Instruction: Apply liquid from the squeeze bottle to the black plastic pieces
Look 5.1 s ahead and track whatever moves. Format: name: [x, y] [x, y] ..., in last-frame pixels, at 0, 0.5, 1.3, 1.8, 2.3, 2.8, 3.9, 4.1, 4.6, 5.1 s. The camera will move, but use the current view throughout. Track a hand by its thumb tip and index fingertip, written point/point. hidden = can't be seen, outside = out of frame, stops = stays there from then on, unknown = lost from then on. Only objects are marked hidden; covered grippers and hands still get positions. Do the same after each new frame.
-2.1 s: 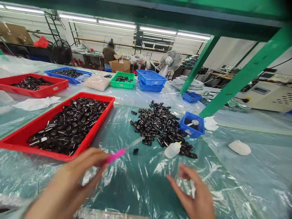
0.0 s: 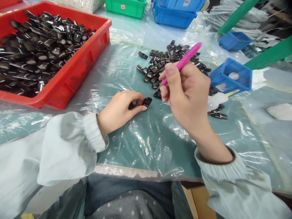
black plastic piece: [146, 102] [145, 103] [146, 103] [146, 104] [145, 103] [142, 96] [143, 100] [146, 104] [148, 111] [148, 112]
pink-handled needle tool: [181, 64] [176, 68] [167, 75] [179, 70] [207, 59] [201, 99] [217, 129] [223, 128] [226, 123] [217, 117]
left hand: [147, 107]/[143, 106] [147, 107]/[143, 106] [146, 108]/[143, 107] [147, 108]/[143, 107] [147, 108]/[143, 107] [147, 102]/[144, 89] [147, 104]/[149, 96] [150, 109]/[152, 99] [152, 115]/[154, 107] [153, 116]/[154, 109]
right hand: [167, 67]/[162, 81] [161, 70]/[158, 84] [153, 78]/[154, 90] [161, 70]/[159, 87] [189, 56]/[179, 71] [183, 95]/[177, 97] [195, 123]/[196, 116] [201, 123]/[200, 117] [211, 117]/[199, 118] [205, 114]/[196, 114]

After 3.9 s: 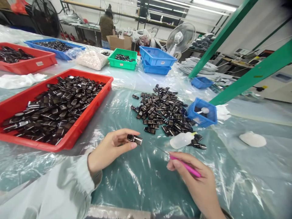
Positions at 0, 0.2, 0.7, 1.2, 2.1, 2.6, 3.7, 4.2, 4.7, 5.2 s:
black plastic piece: [135, 139] [137, 143] [139, 149] [139, 150] [139, 154] [139, 156] [139, 155] [141, 159] stops
pink-handled needle tool: [184, 165] [187, 165] [189, 162] [182, 157] [183, 159] [182, 159] [193, 161] [180, 161] stops
left hand: [138, 144]/[139, 135] [140, 148]/[141, 139] [141, 153]/[143, 146] [141, 155]/[143, 147] [141, 159]/[144, 150] [142, 161]/[146, 153] [141, 157]/[143, 152] [144, 163]/[145, 156] [144, 165]/[146, 156] [143, 165]/[146, 157]
right hand: [172, 159]/[170, 155] [175, 160]/[172, 156] [181, 155]/[173, 157] [176, 153]/[169, 154] [175, 156]/[171, 157] [175, 156]/[171, 158] [181, 154]/[178, 158] [171, 158]/[167, 158] [169, 157]/[166, 160] [169, 156]/[166, 160]

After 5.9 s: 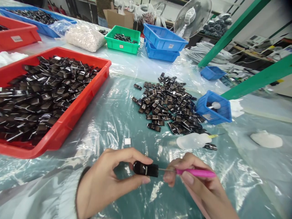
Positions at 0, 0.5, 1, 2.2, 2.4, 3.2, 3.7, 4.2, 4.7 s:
black plastic piece: [146, 169] [145, 166] [117, 133] [123, 144] [125, 147] [124, 148] [121, 146] [122, 150] [123, 151]
pink-handled needle tool: [193, 173] [209, 165] [165, 157] [167, 160] [167, 160] [167, 160] [144, 168] [141, 169] [139, 171]
small white square insert: [127, 142] [127, 142] [127, 142] [141, 151] [140, 152] [139, 150] [136, 148] [136, 153] [136, 155]
left hand: [149, 176]/[152, 164] [147, 173]/[150, 161] [125, 139]/[123, 128] [127, 149]/[129, 138] [128, 153]/[131, 142] [128, 155]/[131, 143] [127, 151]/[131, 139] [127, 155]/[133, 145] [125, 159]/[133, 149]
right hand: [184, 169]/[178, 172] [202, 162]/[195, 165] [156, 158]/[152, 148] [144, 153]/[145, 153] [144, 154]/[146, 154] [157, 160]/[163, 151] [151, 170]/[145, 165] [146, 171]/[136, 164] [142, 170]/[131, 167]

